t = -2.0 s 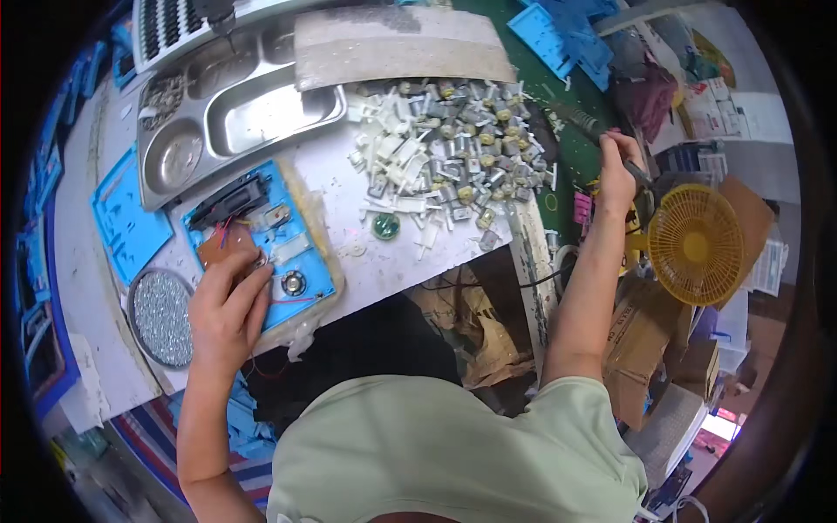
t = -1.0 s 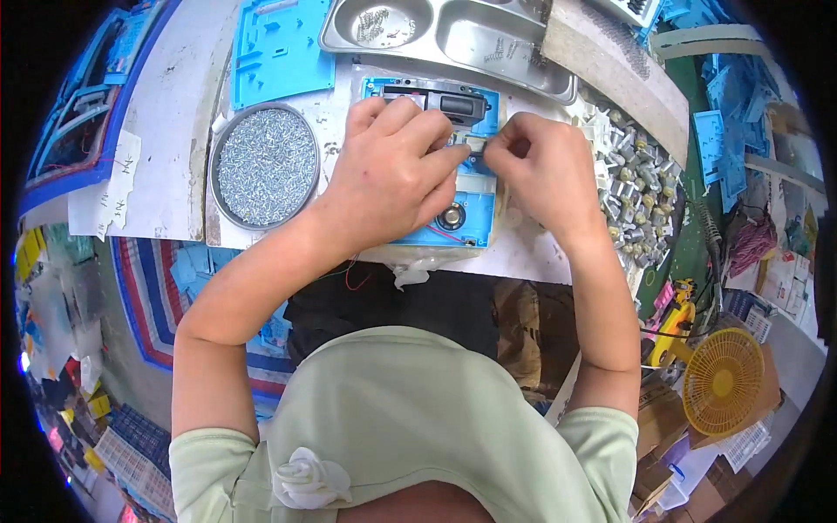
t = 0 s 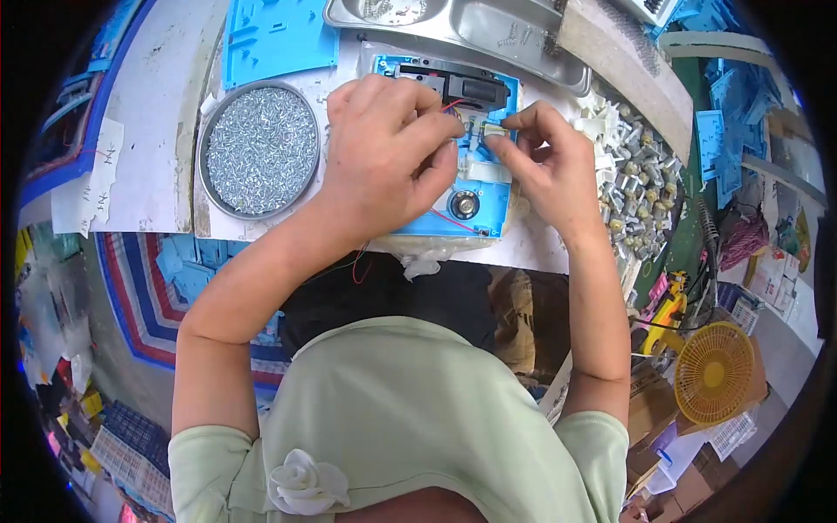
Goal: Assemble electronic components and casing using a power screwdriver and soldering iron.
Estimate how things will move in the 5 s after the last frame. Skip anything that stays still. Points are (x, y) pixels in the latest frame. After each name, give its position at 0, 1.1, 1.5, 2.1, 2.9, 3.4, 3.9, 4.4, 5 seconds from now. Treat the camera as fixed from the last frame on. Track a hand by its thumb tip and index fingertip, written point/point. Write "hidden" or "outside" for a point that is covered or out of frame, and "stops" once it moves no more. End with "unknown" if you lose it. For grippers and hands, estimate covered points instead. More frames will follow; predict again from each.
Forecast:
blue back cover: (711, 144) (711, 144) (711, 144) (718, 108) (681, 197) (480, 95) (448, 148) (442, 149) (437, 149)
left hand: (441, 149)/(456, 131) (438, 162)/(475, 135) (437, 152)/(464, 120) (457, 128)/(477, 109) (508, 132)/(503, 124) (414, 84)/(412, 85) (401, 136)/(393, 71) (390, 176)/(371, 115) (381, 228)/(378, 129)
right hand: (493, 142)/(508, 132) (490, 143)/(507, 138) (534, 132)/(544, 129) (703, 127)/(710, 123) (674, 284)/(720, 258) (571, 160)/(582, 93) (492, 198)/(520, 141) (485, 210)/(507, 149) (492, 205)/(511, 150)

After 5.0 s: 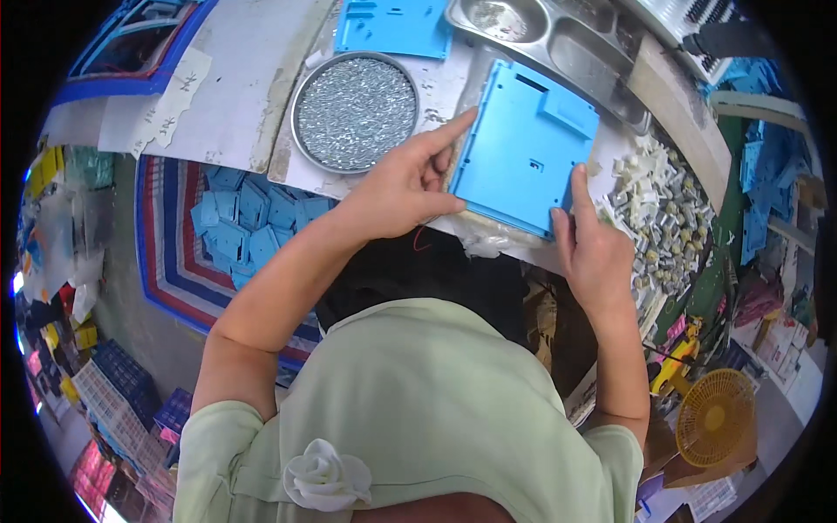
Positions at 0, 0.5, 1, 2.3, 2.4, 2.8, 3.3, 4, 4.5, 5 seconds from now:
gray power screwdriver: (732, 39) (732, 39) (732, 39) (732, 39) (732, 39) hidden hidden hidden hidden (711, 56)
left hand: (458, 209)/(471, 122) (352, 129)/(346, 122) (350, 97)/(343, 92) (502, 92)/(486, 77) (504, 94)/(486, 80) (490, 92)/(467, 74) (492, 76)/(472, 70) (521, 190)/(521, 181) (543, 210)/(550, 198) (352, 128)/(349, 118)
right hand: (555, 211)/(579, 166) (553, 158)/(556, 137) (432, 88)/(429, 83) (414, 153)/(411, 149) (398, 143)/(394, 142) (403, 137)/(408, 139) (586, 171)/(592, 168) (576, 169)/(582, 162) (674, 98)/(697, 80) unknown

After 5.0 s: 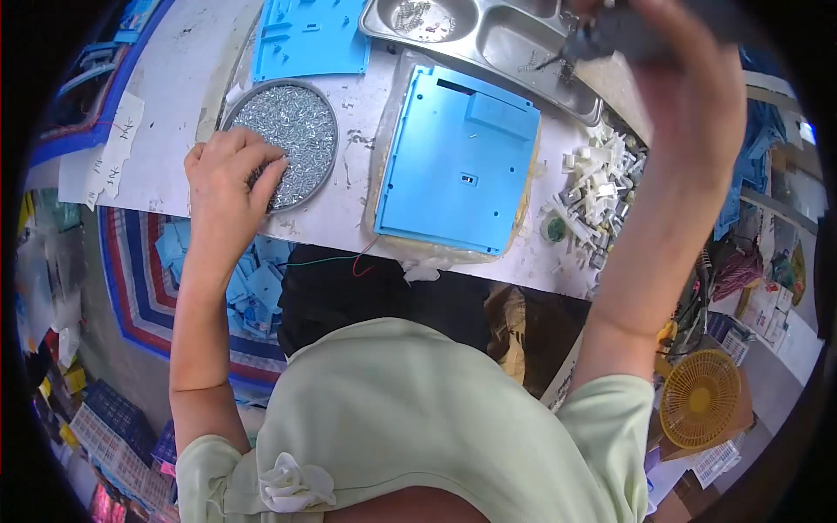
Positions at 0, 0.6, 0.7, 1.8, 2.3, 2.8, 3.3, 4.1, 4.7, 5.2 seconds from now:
gray power screwdriver: (667, 31) (678, 151) (686, 162) (711, 318) (689, 327) (657, 322) (682, 234) (671, 84) (674, 195) (677, 106)
left hand: (278, 161)/(275, 151) (340, 168)/(342, 160) (371, 184)/(374, 175) (484, 232)/(479, 235) (454, 212)/(459, 205) (436, 202)/(440, 197) (437, 206)/(441, 200) stops

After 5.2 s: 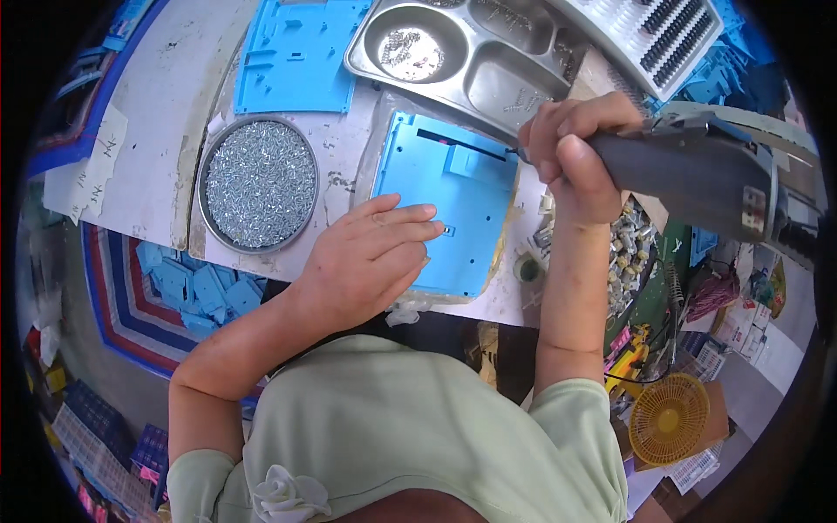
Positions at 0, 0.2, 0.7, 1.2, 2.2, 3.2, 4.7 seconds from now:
gray power screwdriver: (660, 167) (681, 155) (611, 410) (640, 118) (591, 140) (480, 390) (408, 491)
left hand: (414, 258)/(421, 253) (410, 258)/(421, 251) (414, 263)/(424, 258) (401, 247)/(409, 241) (400, 242)/(404, 234) (316, 199)/(303, 162) (360, 290)/(361, 269)
right hand: (563, 143)/(570, 129) (612, 151)/(612, 82) (589, 438)/(621, 348) (552, 81)/(532, 13) (478, 130)/(454, 13) (422, 324)/(437, 222) (405, 423)/(423, 341)

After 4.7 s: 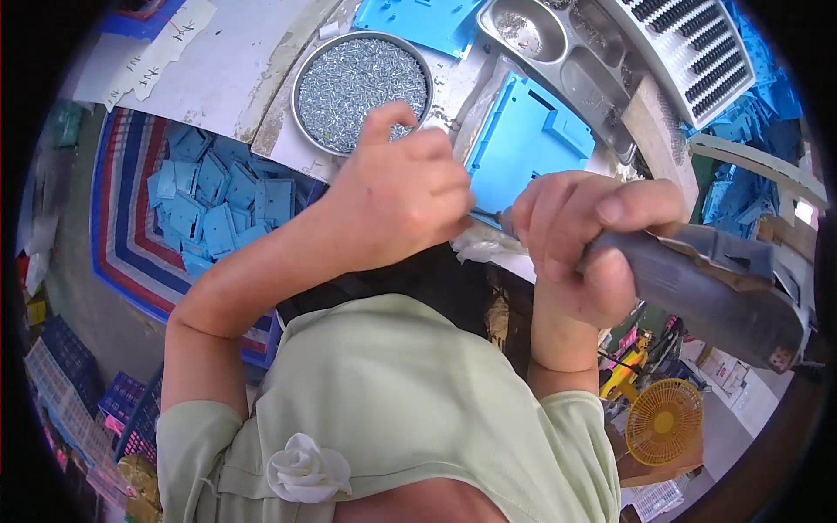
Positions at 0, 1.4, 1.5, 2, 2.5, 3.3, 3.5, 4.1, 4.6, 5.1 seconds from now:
blue back cover: (526, 154) (526, 154) (526, 154) (252, 99) hidden hidden hidden hidden hidden hidden
gray power screwdriver: (667, 281) (712, 277) (694, 278) (755, 274) (737, 226) (778, 157) stops
blue casing with gray module: hidden hidden hidden hidden hidden hidden outside (511, 166) (527, 165) (515, 163)
left hand: (447, 217)/(465, 191) (508, 195)/(539, 171) (510, 198)/(542, 172) (198, 110)/(168, 87) (164, 119)/(148, 114) unknown
right hand: (596, 274)/(613, 202) (653, 240)/(668, 208) (629, 230)/(645, 202) (717, 243)/(726, 209) (700, 198)/(706, 171) (645, 252)/(638, 217) (591, 136)/(510, 92) (560, 191)/(581, 166) (547, 232)/(554, 208) (542, 254)/(567, 215)

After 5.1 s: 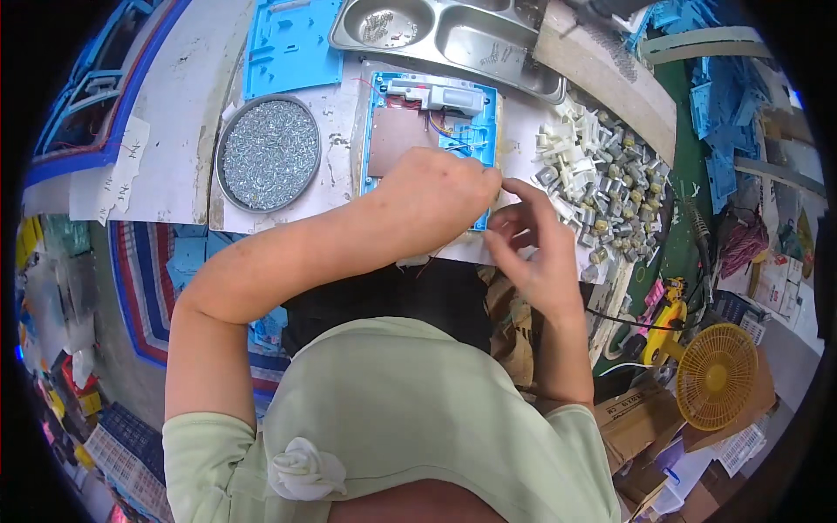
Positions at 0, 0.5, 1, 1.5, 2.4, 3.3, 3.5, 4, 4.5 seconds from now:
small round black speaker: hidden hidden hidden hidden (466, 186) (454, 199) stops
white plastic piece: hidden hidden hidden hidden hidden hidden hidden (623, 212) (555, 248)
left hand: (465, 198)/(477, 185) (415, 278)/(427, 266) (362, 308)/(364, 291) (372, 244)/(376, 228) (367, 237)/(374, 220) (361, 237)/(366, 218) (362, 239)/(368, 219) (485, 57)/(478, 47) (434, 124)/(443, 103)
right hand: (495, 233)/(506, 182) (450, 229)/(443, 200) (378, 239)/(380, 215) (625, 23)/(622, 14) (479, 191)/(481, 174) (555, 212)/(563, 194) (563, 218)/(570, 207) (612, 212)/(628, 206) (533, 260)/(561, 225)

